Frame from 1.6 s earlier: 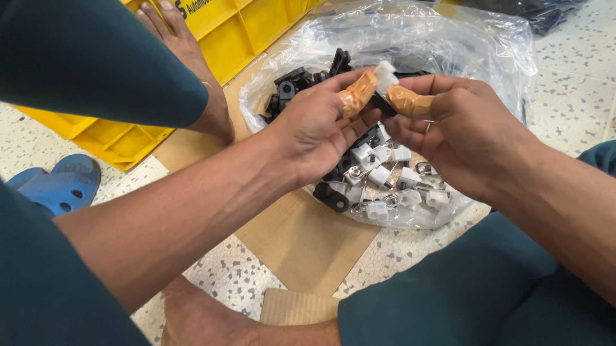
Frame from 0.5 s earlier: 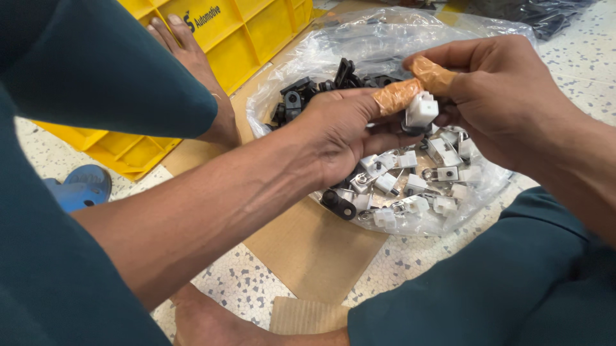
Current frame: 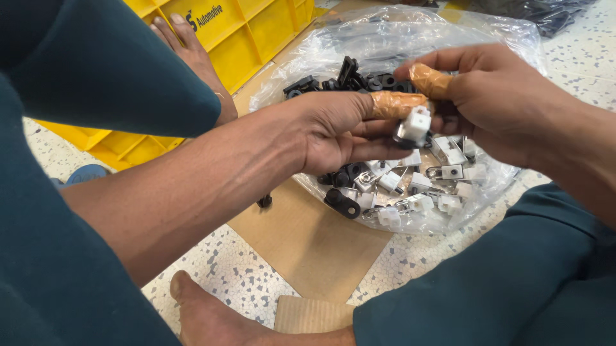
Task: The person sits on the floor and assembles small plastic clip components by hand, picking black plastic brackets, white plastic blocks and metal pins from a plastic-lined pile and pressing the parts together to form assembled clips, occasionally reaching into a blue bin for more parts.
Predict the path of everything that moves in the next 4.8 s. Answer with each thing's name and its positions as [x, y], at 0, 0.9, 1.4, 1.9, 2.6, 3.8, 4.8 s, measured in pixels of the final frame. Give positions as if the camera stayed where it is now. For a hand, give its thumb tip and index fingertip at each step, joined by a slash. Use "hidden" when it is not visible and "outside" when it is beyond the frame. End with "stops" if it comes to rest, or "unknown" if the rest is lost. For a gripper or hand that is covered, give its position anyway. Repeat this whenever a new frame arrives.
black and white clip assembly: [415, 128] [408, 91] [415, 88] hidden hidden hidden hidden
black plastic bracket: hidden hidden hidden hidden [360, 116] [405, 99] [396, 133]
white plastic block with metal pin: hidden hidden hidden hidden [414, 117] [411, 116] [399, 116]
left hand: [407, 98]/[415, 104] [410, 100]/[423, 100] [425, 101]/[427, 101] [352, 162]/[358, 146] [352, 115]/[360, 111] [394, 106]/[397, 86] [380, 110]/[395, 115]
right hand: [421, 79]/[398, 86] [435, 74]/[417, 78] [433, 74]/[409, 65] [545, 27]/outside [434, 125]/[421, 113] [432, 114]/[415, 105] [427, 97]/[416, 89]

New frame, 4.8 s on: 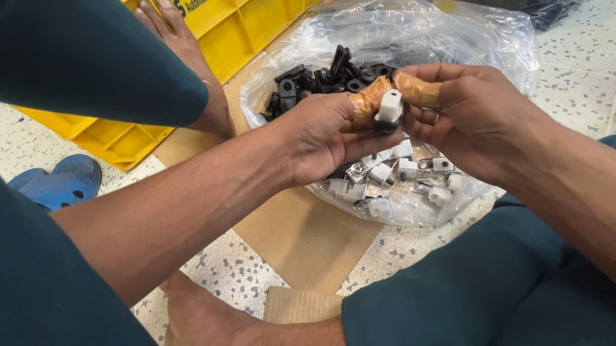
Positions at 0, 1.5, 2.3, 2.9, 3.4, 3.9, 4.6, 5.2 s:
black plastic bracket: [386, 122] [394, 57] [411, 107] [425, 109] hidden hidden hidden hidden
white plastic block with metal pin: [390, 105] [410, 43] [388, 83] [407, 76] hidden hidden hidden hidden
black plastic bracket: hidden hidden hidden hidden hidden [348, 99] [379, 76] [370, 69]
white plastic block with metal pin: hidden hidden hidden hidden hidden [398, 147] [410, 87] [398, 85]
left hand: [370, 99]/[386, 104] [381, 44]/[387, 69] [397, 103]/[410, 98] [422, 99]/[430, 92] [354, 151]/[347, 133] [335, 109]/[336, 96] [364, 103]/[354, 79] [374, 98]/[381, 87]
right hand: [418, 85]/[407, 77] [429, 75]/[407, 71] [419, 77]/[406, 79] [448, 72]/[424, 58] [451, 110]/[440, 77] [403, 154]/[386, 143] [410, 103]/[403, 73] [398, 93]/[394, 78]

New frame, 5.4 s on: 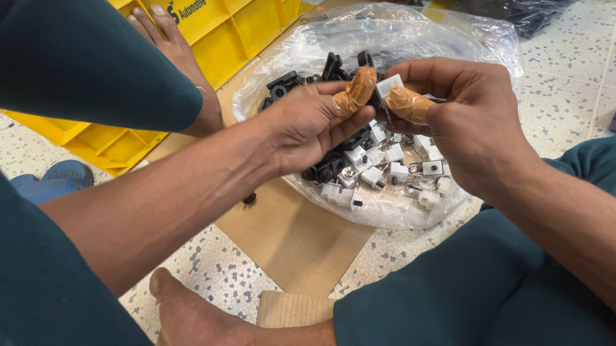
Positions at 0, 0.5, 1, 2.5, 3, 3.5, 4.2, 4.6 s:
clear plastic bag of black and white parts: [379, 130] [379, 130] [379, 130] [379, 130] [379, 130] [379, 130] [408, 102] [451, 102]
black plastic bracket: [369, 75] [380, 99] [373, 105] [553, 157] [521, 172] [519, 118] hidden hidden
white plastic block with metal pin: [389, 88] [397, 101] [390, 90] [561, 142] [527, 159] [518, 138] hidden hidden
left hand: [367, 93]/[377, 87] [365, 106]/[374, 78] [369, 109]/[375, 93] outside unknown
right hand: [396, 94]/[388, 78] [406, 107]/[391, 104] [409, 103]/[396, 88] [603, 130]/[558, 118] [568, 140]/[531, 136] [541, 117]/[521, 122] [569, 83]/[581, 109] outside

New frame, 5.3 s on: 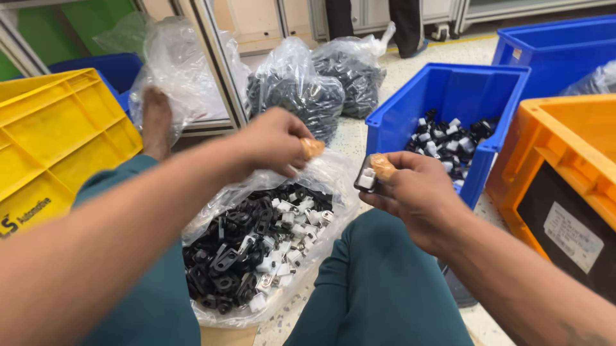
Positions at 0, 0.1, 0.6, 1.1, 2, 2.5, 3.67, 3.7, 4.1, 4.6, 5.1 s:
black plastic bracket: [365, 179] [376, 210] [295, 257] [295, 252] [296, 284] [277, 283] [291, 256] [291, 257] [291, 264] hidden hidden
white plastic block with metal pin: [367, 179] [377, 211] [295, 249] [295, 241] [302, 279] [281, 275] [273, 238] [272, 238] [278, 242] hidden hidden
left hand: [309, 157]/[317, 152] [338, 204]/[345, 200] [278, 241]/[289, 238] [272, 245]/[286, 237] [284, 263]/[296, 266] [276, 263]/[280, 264] [273, 261]/[286, 256] [273, 261]/[286, 257] [273, 260]/[283, 263] [216, 260]/[220, 249] [217, 231]/[222, 209]
right hand: [374, 168]/[368, 170] [384, 200]/[377, 198] [301, 239]/[292, 239] [295, 237]/[290, 227] [293, 245]/[287, 240] [294, 254]/[288, 255] [287, 239]/[281, 232] [288, 241]/[280, 231] [282, 239]/[276, 226] [336, 194]/[339, 174] [333, 252]/[313, 197]

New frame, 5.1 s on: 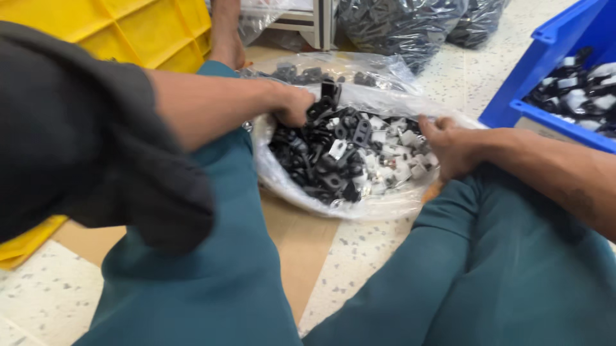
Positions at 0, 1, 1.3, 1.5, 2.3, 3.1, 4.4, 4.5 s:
clear plastic bag of black and white parts: [356, 152] [369, 158] stops
black plastic bracket: hidden [353, 105] [326, 131] [353, 132] [382, 130] [374, 136] [386, 162] [385, 166]
white plastic block with metal pin: hidden hidden [375, 128] [370, 135] [386, 147] [375, 116] [389, 151] [388, 154]
left hand: [303, 129]/[309, 108] [358, 113]/[346, 102] [316, 117]/[320, 112] [340, 127]/[346, 127] [364, 140]/[368, 122] [361, 135]/[369, 113] [380, 137]/[388, 144] [377, 138]/[385, 145]
right hand: [438, 184]/[424, 111] [375, 174]/[374, 161] [380, 135]/[376, 121] [369, 146]/[374, 126] [394, 143]/[377, 144] [395, 141]/[388, 129] [388, 120]/[372, 127] [384, 130]/[369, 131]

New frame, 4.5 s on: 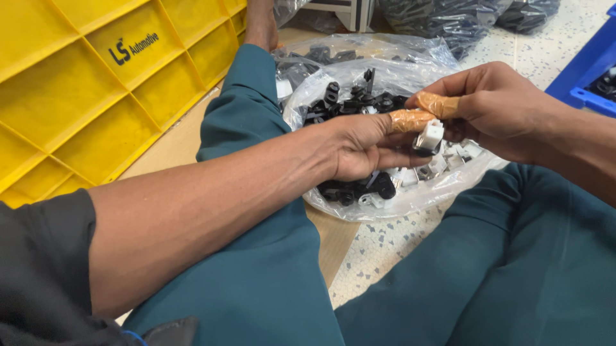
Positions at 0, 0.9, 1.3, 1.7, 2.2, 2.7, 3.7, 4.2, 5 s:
black plastic bracket: [426, 148] [426, 139] [446, 143] [449, 148] hidden hidden hidden hidden hidden
white plastic block with metal pin: [430, 136] [416, 108] [428, 116] [433, 123] hidden hidden hidden hidden hidden
black plastic bracket: hidden hidden hidden hidden hidden [350, 130] [392, 113] [400, 84] [413, 112]
white plastic block with metal pin: hidden hidden hidden hidden hidden hidden [413, 113] [424, 100] [426, 102]
left hand: [421, 117]/[428, 126] [419, 122]/[433, 125] [430, 135]/[444, 136] [429, 143]/[445, 140] [373, 131]/[363, 122] [351, 133]/[353, 130] [384, 112]/[394, 110] [394, 110]/[408, 100] [410, 101]/[421, 110]
right hand: [430, 108]/[411, 110] [441, 118]/[436, 121] [454, 115]/[446, 117] [450, 117]/[437, 111] [580, 49]/[563, 24] [442, 165]/[431, 140] [429, 119]/[421, 106] [433, 117]/[424, 98] [431, 112]/[430, 95]

